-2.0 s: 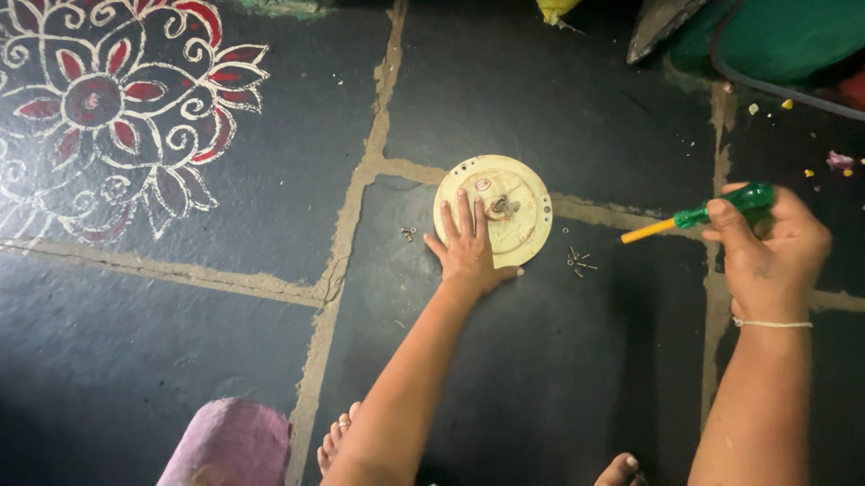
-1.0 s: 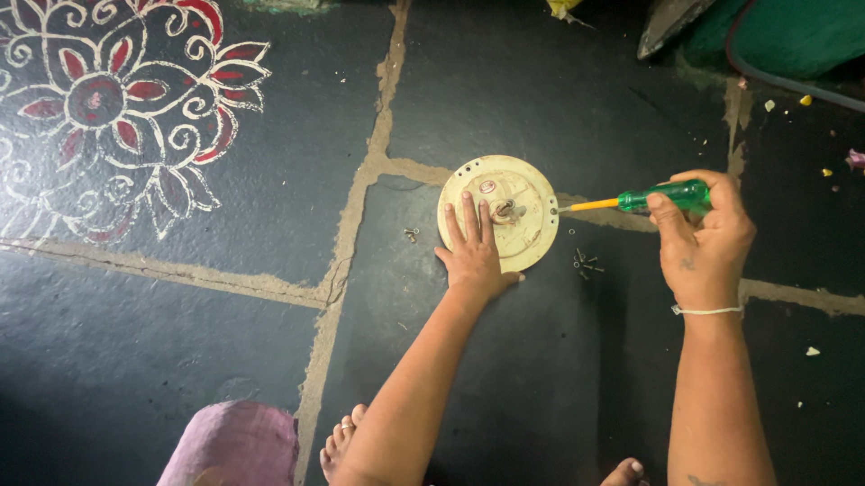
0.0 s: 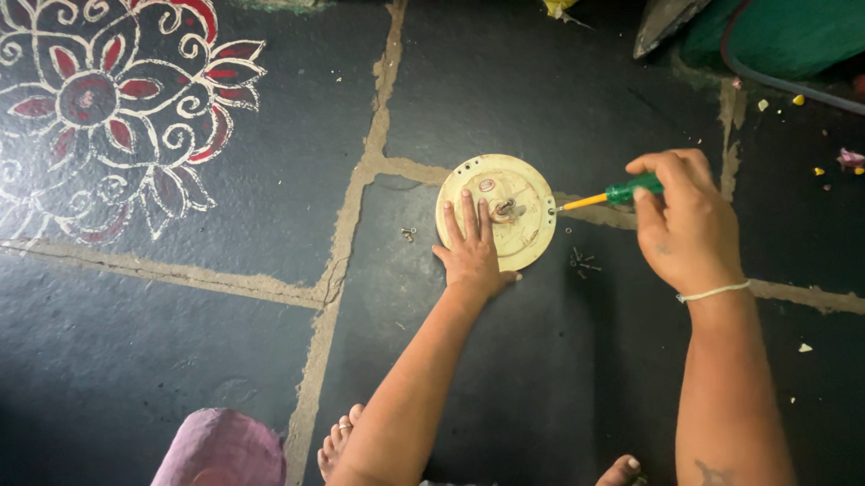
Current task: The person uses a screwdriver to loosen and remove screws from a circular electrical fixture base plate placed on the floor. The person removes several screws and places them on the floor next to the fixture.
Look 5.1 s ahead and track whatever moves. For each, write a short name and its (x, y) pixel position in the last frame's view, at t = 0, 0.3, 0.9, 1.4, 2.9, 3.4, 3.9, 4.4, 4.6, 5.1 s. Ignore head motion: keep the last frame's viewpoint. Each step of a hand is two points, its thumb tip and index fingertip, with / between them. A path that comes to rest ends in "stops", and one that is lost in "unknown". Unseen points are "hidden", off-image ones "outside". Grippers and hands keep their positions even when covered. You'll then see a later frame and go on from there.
green-handled screwdriver with yellow shaft: (612, 196) (604, 191) (595, 184) (593, 191) (600, 196) (609, 196) (608, 197) (653, 212) (638, 246) (615, 251)
right hand: (638, 193)/(638, 173) (633, 174)/(633, 151) (607, 172)/(623, 152) (613, 166)/(627, 153) (617, 195)/(603, 182) (612, 196)/(614, 172) (615, 192)/(625, 179) (694, 245)/(703, 236) (662, 278)/(672, 275) (545, 222)/(553, 211)

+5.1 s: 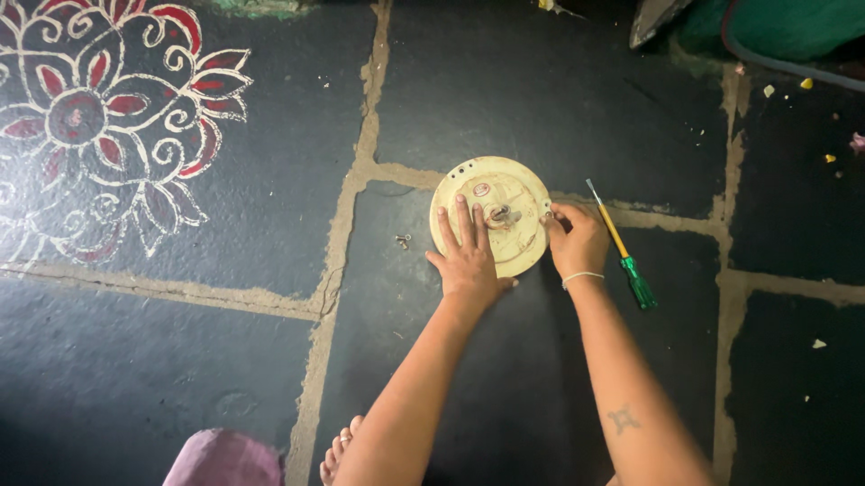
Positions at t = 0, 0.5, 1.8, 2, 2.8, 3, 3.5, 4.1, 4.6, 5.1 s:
round cream fixture base plate: (491, 216) (491, 216) (491, 216) (491, 216) (506, 220) (547, 249) (514, 235) (463, 236) (477, 231) (484, 212)
left hand: (517, 286)/(475, 204) (515, 286)/(478, 204) (515, 286)/(476, 202) (515, 285)/(476, 202) (510, 243)/(470, 201) (548, 292)/(533, 232) (507, 251)/(474, 199) (436, 234)/(422, 219) (453, 227)/(421, 222) (403, 241)/(362, 222)
right hand: (545, 218)/(553, 206) (544, 218)/(552, 211) (554, 218)/(554, 216) (562, 212)/(558, 212) (563, 222)/(545, 222) (564, 230)/(540, 222) (558, 264)/(542, 253) (588, 245)/(570, 246) (574, 228)/(569, 216) (532, 175)/(539, 157)

